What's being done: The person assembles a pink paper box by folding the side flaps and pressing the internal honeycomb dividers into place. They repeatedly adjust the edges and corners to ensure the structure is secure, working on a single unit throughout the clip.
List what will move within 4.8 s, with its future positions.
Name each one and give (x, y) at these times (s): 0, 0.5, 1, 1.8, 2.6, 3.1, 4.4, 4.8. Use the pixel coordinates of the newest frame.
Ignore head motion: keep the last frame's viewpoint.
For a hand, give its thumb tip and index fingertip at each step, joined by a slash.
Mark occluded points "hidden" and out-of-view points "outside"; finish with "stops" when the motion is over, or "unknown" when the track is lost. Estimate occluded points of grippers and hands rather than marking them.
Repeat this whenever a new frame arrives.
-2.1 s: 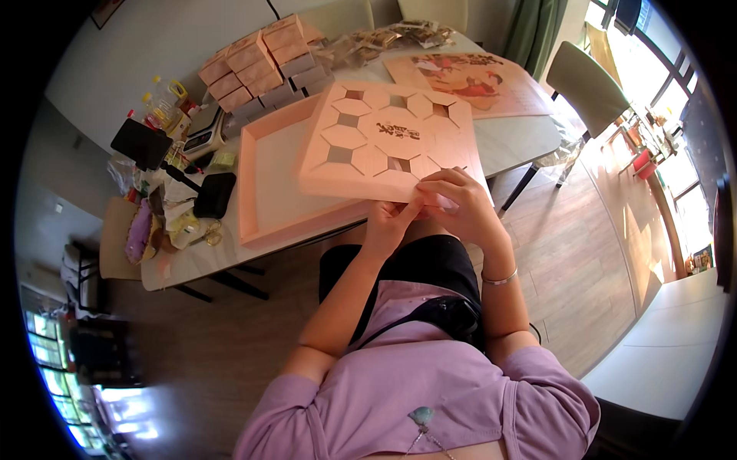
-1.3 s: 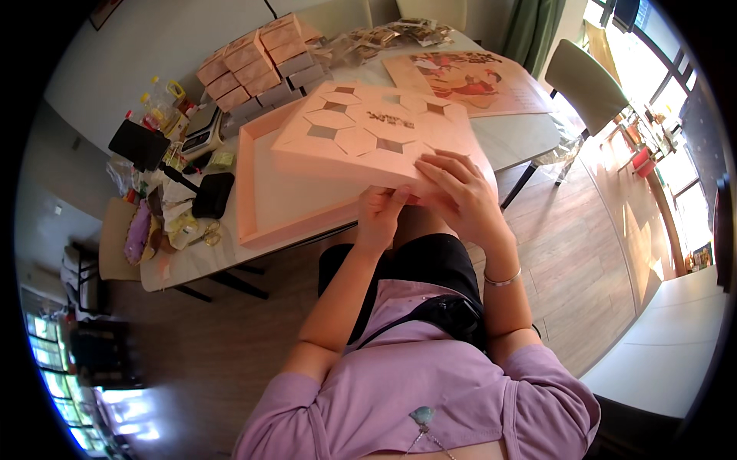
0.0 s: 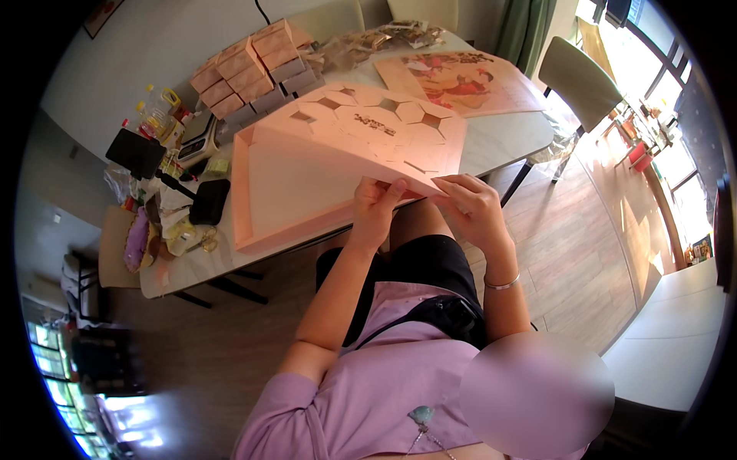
pink cardboard insert with honeycomb cutouts: (372, 129) (428, 124) (434, 138) (440, 139) (439, 144) (434, 139) (418, 138) (418, 137)
left hand: (403, 180)/(405, 164) (353, 150)/(381, 134) (372, 187)/(376, 175) (365, 180)/(372, 167) (391, 193)/(395, 183) (374, 179)/(382, 165) (425, 197)/(430, 188) (429, 197)/(436, 191)
right hand: (434, 210)/(437, 179) (489, 177)/(471, 148) (420, 208)/(418, 173) (398, 197)/(394, 154) (401, 209)/(402, 166) (417, 206)/(420, 162) (439, 212)/(438, 182) (440, 210)/(441, 181)

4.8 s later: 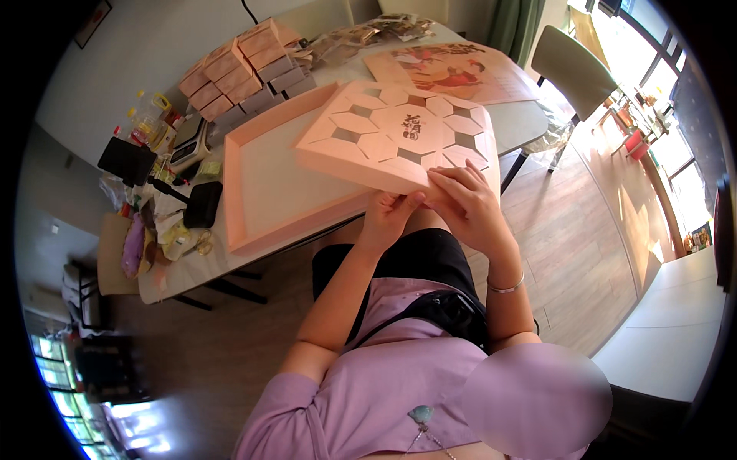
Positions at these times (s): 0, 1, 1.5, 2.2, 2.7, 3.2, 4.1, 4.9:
pink cardboard insert with honeycomb cutouts: (408, 130) (407, 124) (407, 121) (410, 118) (413, 114) (419, 126) (425, 138) (286, 154)
left hand: (420, 191)/(428, 185) (434, 197)/(444, 191) (429, 182)/(440, 175) (437, 180)/(447, 177) (393, 161)/(374, 159) (302, 153)/(314, 147) (373, 131)/(353, 128) (233, 174)/(229, 200)
right hand: (432, 204)/(432, 174) (442, 205)/(449, 173) (443, 190)/(443, 170) (469, 195)/(482, 150) (497, 162)/(487, 139) (505, 182)/(501, 164) (520, 171)/(508, 157) (356, 124)/(367, 140)

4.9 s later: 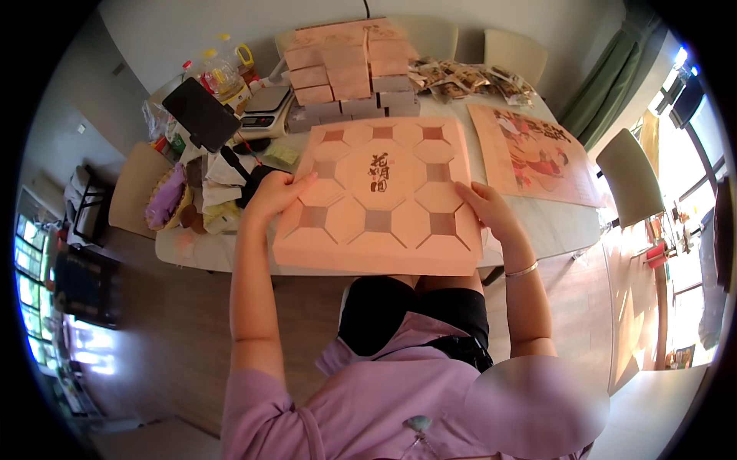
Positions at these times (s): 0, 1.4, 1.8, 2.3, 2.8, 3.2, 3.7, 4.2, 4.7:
pink cardboard insert with honeycomb cutouts: (379, 182) (416, 190) (402, 187) (390, 177) (393, 184) (387, 185) (384, 189) (386, 193) (384, 211)
shallow pink box tray: (386, 122) (386, 122) (386, 122) (385, 162) (384, 169) (382, 173) (382, 179) (381, 185) (379, 192)
left hand: (315, 177)/(297, 199) (355, 181)/(345, 173) (341, 186)/(325, 172) (330, 190)/(314, 180) (336, 188)/(316, 175) (322, 185)/(308, 178) (329, 188)/(312, 181) (338, 143)/(318, 121) (341, 152)/(328, 140)
right hand: (458, 184)/(456, 199) (474, 191)/(494, 195) (463, 184)/(476, 185) (447, 175)/(451, 175) (450, 181)/(463, 152) (446, 183)/(452, 149) (451, 184)/(453, 170) (415, 138)/(423, 119) (413, 141)/(417, 126)

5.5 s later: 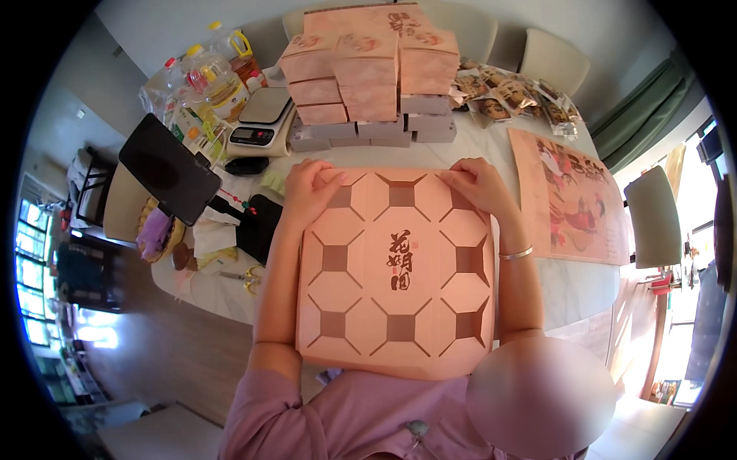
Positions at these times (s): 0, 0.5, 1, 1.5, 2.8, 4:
pink cardboard insert with honeycomb cutouts: (400, 262) (399, 265) (400, 267) (403, 265) (418, 243) (419, 245)
shallow pink box tray: (400, 259) (399, 260) (399, 261) (402, 259) (415, 234) (417, 231)
left hand: (343, 178)/(332, 171) (346, 181)/(333, 178) (353, 187)/(334, 179) (346, 178)/(335, 172) (335, 207)/(326, 206) (333, 204)/(336, 185)
right hand: (443, 176)/(452, 177) (439, 179)/(451, 177) (440, 182)/(456, 179) (448, 186)/(467, 178) (481, 274)/(491, 248) (400, 331)/(392, 307)

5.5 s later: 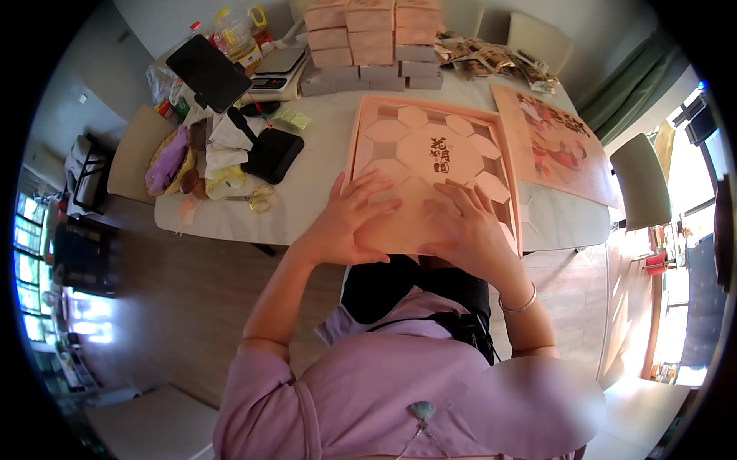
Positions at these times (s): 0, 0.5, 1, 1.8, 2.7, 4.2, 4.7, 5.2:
pink cardboard insert with honeycomb cutouts: (436, 163) (436, 158) (436, 157) (444, 150) (441, 146) (441, 142) (436, 139) (429, 140)
shallow pink box tray: (435, 167) (435, 163) (435, 161) (443, 154) (440, 152) (441, 146) (435, 145) (429, 146)
left hand: (382, 258)/(397, 200) (383, 250)/(376, 189) (384, 260)/(377, 198) (358, 214)/(358, 185) (362, 216)/(363, 186) (419, 226)/(422, 174) (432, 223)/(418, 165) (428, 226)/(419, 169)
right hand: (425, 251)/(428, 205) (422, 248)/(420, 209) (404, 250)/(407, 203) (408, 232)/(415, 192) (411, 220)/(420, 193) (469, 223)/(467, 191) (478, 217)/(478, 182) (496, 230)/(504, 186)

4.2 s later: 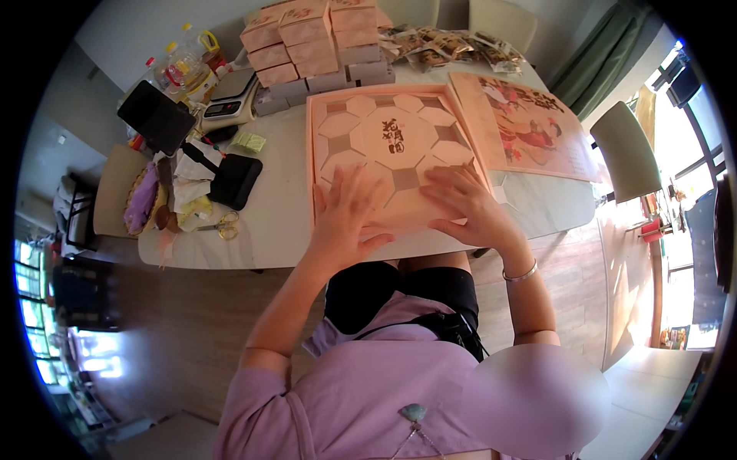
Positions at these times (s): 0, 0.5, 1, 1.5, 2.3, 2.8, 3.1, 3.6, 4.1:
pink cardboard insert with honeycomb cutouts: (393, 144) (388, 141) (382, 143) (382, 140) (377, 136) (379, 132) (379, 132) (381, 138) (391, 156)
shallow pink box tray: (393, 148) (388, 147) (383, 149) (383, 146) (378, 143) (380, 138) (380, 138) (382, 143) (391, 163)
left hand: (384, 233)/(377, 181) (397, 227)/(374, 171) (393, 231)/(374, 175) (408, 216)/(388, 170) (412, 202)/(406, 157) (412, 194)/(414, 166) (431, 204)/(421, 166) (430, 216)/(414, 173) (435, 243)/(432, 199)
right hand: (433, 224)/(425, 191) (442, 216)/(437, 179) (466, 226)/(470, 179) (459, 217)/(450, 173) (455, 206)/(452, 170) (450, 202)/(453, 168) (453, 200)/(450, 163) (451, 210)/(448, 166) (450, 240)/(451, 195)

